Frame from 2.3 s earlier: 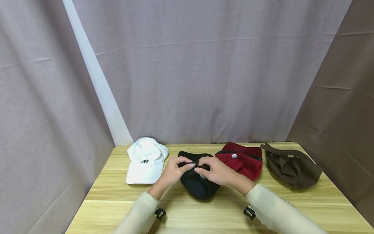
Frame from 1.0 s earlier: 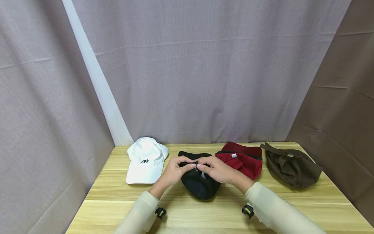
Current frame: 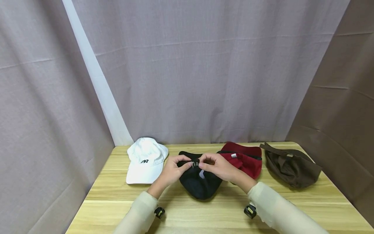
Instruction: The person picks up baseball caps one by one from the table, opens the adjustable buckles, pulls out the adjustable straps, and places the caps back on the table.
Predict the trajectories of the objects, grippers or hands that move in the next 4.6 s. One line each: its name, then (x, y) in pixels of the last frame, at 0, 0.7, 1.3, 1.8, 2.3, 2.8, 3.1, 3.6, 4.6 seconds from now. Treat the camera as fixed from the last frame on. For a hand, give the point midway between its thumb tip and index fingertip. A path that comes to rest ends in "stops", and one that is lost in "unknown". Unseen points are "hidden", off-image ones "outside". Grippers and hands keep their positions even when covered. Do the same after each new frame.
left hand: (199, 162) (204, 163) (205, 163) (204, 163) (204, 165) (204, 167) (204, 166) (204, 168) (204, 170)

